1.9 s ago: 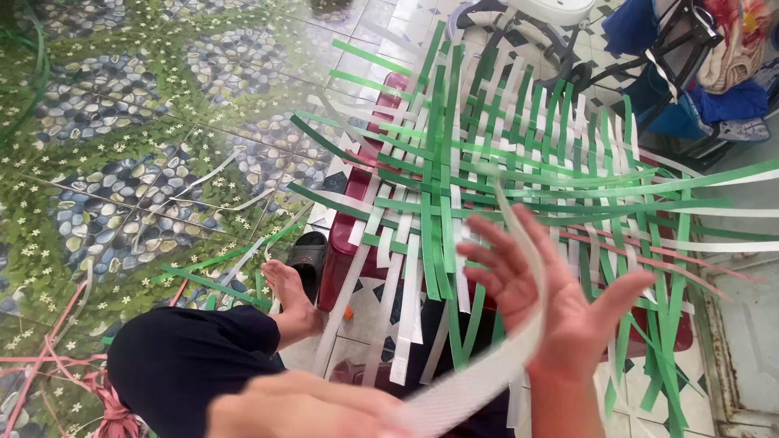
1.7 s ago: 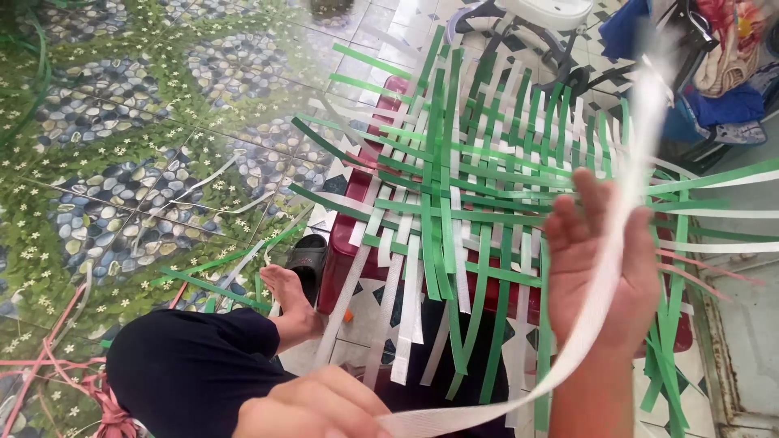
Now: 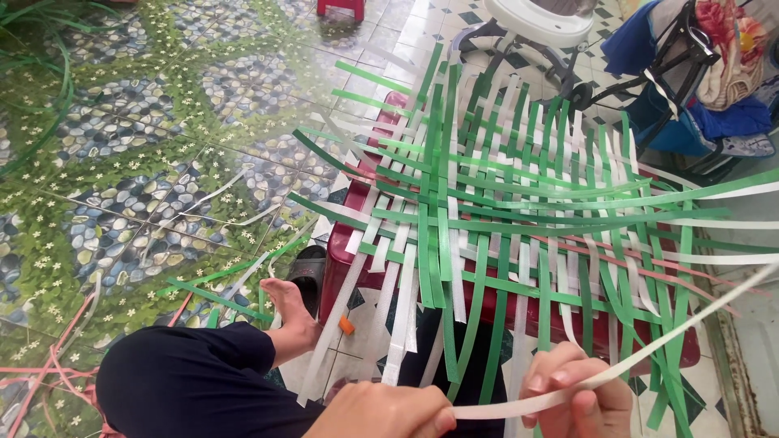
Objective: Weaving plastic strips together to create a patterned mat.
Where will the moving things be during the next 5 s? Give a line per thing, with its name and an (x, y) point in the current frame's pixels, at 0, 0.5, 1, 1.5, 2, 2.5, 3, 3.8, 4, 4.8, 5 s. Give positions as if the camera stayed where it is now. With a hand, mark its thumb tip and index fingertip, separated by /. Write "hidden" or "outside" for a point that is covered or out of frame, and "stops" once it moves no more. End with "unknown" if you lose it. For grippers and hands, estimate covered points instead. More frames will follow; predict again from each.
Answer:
white plastic strip: (536, 404) (498, 372) (495, 383) (484, 344) (406, 380) (432, 352) (411, 356) (403, 334) (410, 347) (417, 361) (423, 380)
left hand: (453, 411)/(423, 427) (461, 360)/(429, 396) (448, 360)/(436, 352) (412, 358)/(394, 370) (400, 330)/(396, 340) (309, 358)/(308, 354) (305, 364)/(297, 365) (273, 353)/(273, 365) (285, 362)/(288, 364) (305, 376)/(300, 381) (315, 387)/(311, 389)

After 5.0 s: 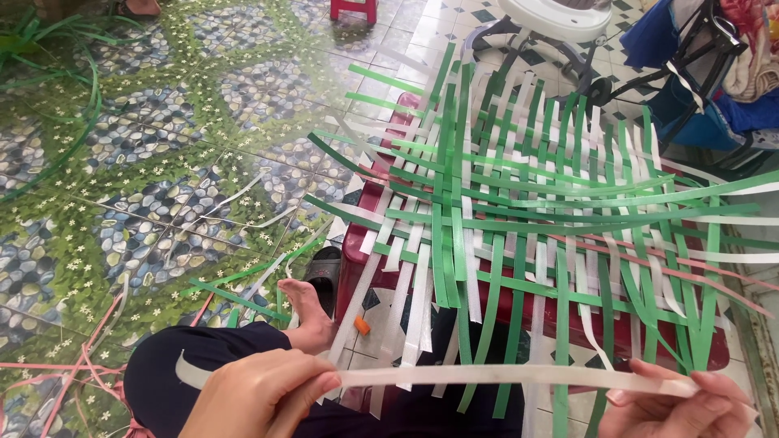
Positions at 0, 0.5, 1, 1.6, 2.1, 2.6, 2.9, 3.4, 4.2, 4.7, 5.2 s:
white plastic strip: (438, 375) (470, 358) (438, 369) (424, 407) (470, 434) (449, 429) (420, 427) (391, 425) (659, 342) (686, 256) (672, 258)
left hand: (333, 380)/(328, 382) (322, 371)/(311, 370) (294, 323)/(292, 331) (415, 362)/(397, 384) (458, 392)/(464, 404) (409, 425)/(417, 372) (371, 386)/(372, 355) (320, 359)/(345, 349) (494, 344)/(522, 315) (488, 287)/(459, 259) (482, 307)/(461, 256)
right hand: (726, 399)/(699, 375) (760, 381)/(725, 354) unknown

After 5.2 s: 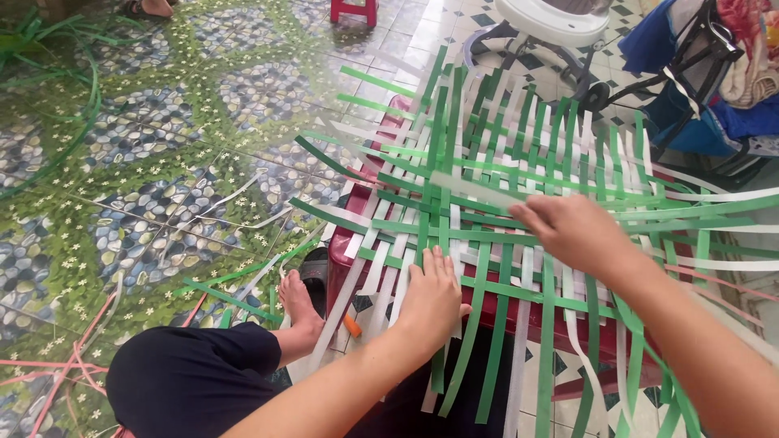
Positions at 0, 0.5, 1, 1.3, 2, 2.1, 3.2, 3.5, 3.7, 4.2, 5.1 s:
white plastic strip: (651, 262) (607, 269) (613, 279) (616, 289) (632, 291) (630, 289) (624, 299) (630, 313) (623, 311) (614, 317) (613, 308)
left hand: (469, 309)/(449, 257) (465, 309)/(448, 263) (447, 314)/(447, 271) (447, 319)/(447, 275) (444, 331)/(446, 280) (447, 330)/(446, 281) (477, 307)/(445, 278) (481, 309)/(441, 286) (485, 314)/(442, 280) (457, 324)/(442, 268) (431, 318)/(445, 283)
right hand: (511, 213)/(527, 234) (478, 248)/(520, 264) (481, 261)/(509, 278) (481, 261)/(523, 278) (502, 270)/(542, 289) (500, 270)/(542, 287) (497, 267)/(521, 283) (501, 273)/(512, 290) (499, 277)/(509, 293) (472, 264)/(509, 285) (476, 267)/(509, 286)

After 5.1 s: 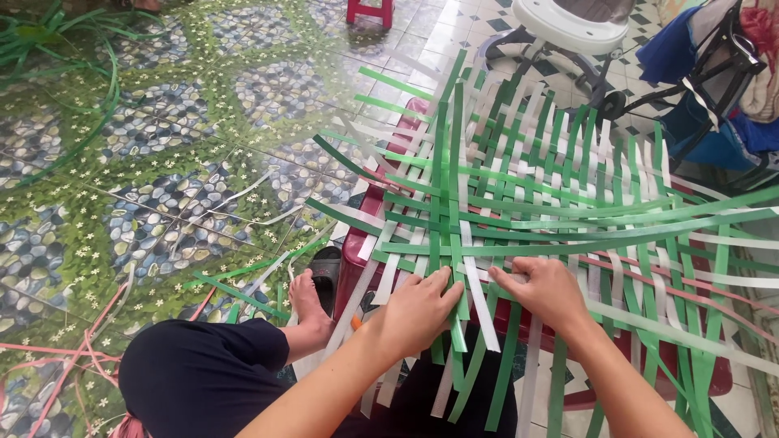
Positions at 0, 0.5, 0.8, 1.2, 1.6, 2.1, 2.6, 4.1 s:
white plastic strip: (633, 320) (629, 318) (627, 317) (627, 316) (629, 316) (624, 307) (619, 297) (609, 301)
left hand: (443, 321)/(459, 287) (448, 315)/(465, 292) (437, 318)/(470, 299) (427, 316)/(452, 308) (452, 325)/(458, 312) (465, 322)/(465, 300) (473, 319)/(453, 279) (458, 333)/(446, 313)
right hand: (492, 272)/(525, 292) (491, 273)/(526, 292) (488, 271)/(531, 288) (488, 271)/(532, 287) (488, 272)/(531, 288) (486, 268)/(530, 283) (480, 265)/(507, 285) (485, 266)/(495, 291)

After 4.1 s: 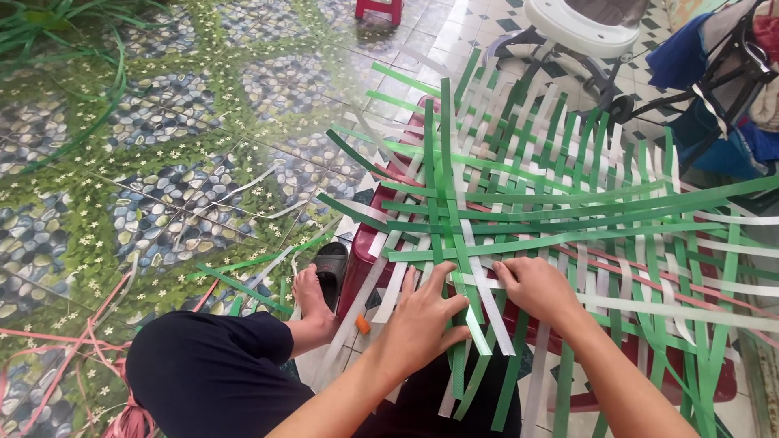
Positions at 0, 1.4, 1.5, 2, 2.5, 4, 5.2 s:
white plastic strip: (621, 304) (632, 309) (632, 304) (621, 282) (613, 272) (590, 251) (579, 250)
left hand: (469, 332)/(458, 312) (475, 334)/(459, 311) (475, 336)/(459, 311) (472, 338)/(458, 313) (468, 329)/(459, 308) (472, 328)/(461, 306) (432, 288)/(440, 243)
right hand: (495, 266)/(505, 291) (503, 305)/(497, 290) (510, 303)/(500, 291) (491, 284)/(486, 275) (497, 285)/(493, 270) (501, 282)/(489, 269) (495, 279)/(482, 246)

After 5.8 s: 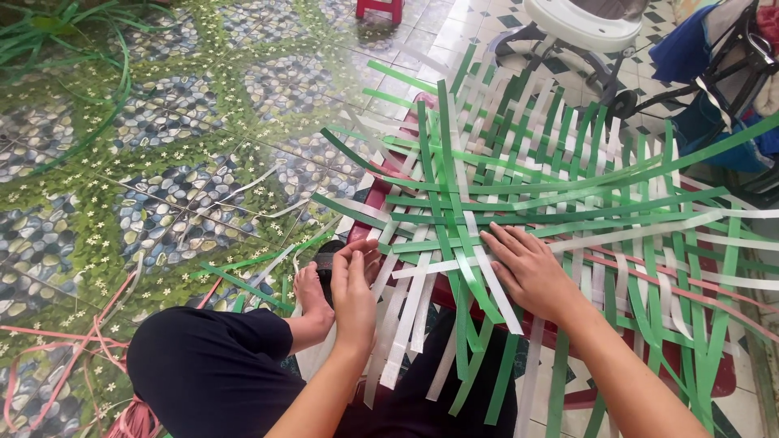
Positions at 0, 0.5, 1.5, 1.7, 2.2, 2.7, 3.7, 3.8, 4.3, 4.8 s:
white plastic strip: (572, 243) (571, 242) (572, 252) (574, 254) (573, 260) (573, 259) (572, 264) (572, 265) (566, 267) (561, 272)
loose weave of green and white strips: (454, 211) (454, 210) (446, 217) (447, 218) (442, 228) (442, 229) (437, 229) (437, 230) (431, 225) (433, 225)
left hand: (356, 256)/(365, 244) (371, 266)/(379, 252) (395, 298)/(403, 272) (400, 298)/(408, 270) (401, 309)/(419, 300) (422, 323)/(427, 305) (419, 370)/(406, 336) (399, 304)/(394, 295) (406, 162)/(391, 179) (425, 204)/(411, 198)
right hand: (492, 266)/(481, 237) (491, 265)/(480, 236) (484, 280)/(475, 245) (484, 282)/(476, 242) (493, 297)/(470, 257) (495, 290)/(471, 260) (484, 291)/(459, 257) (482, 290)/(459, 256) (475, 288)/(452, 250) (467, 291)/(449, 251)

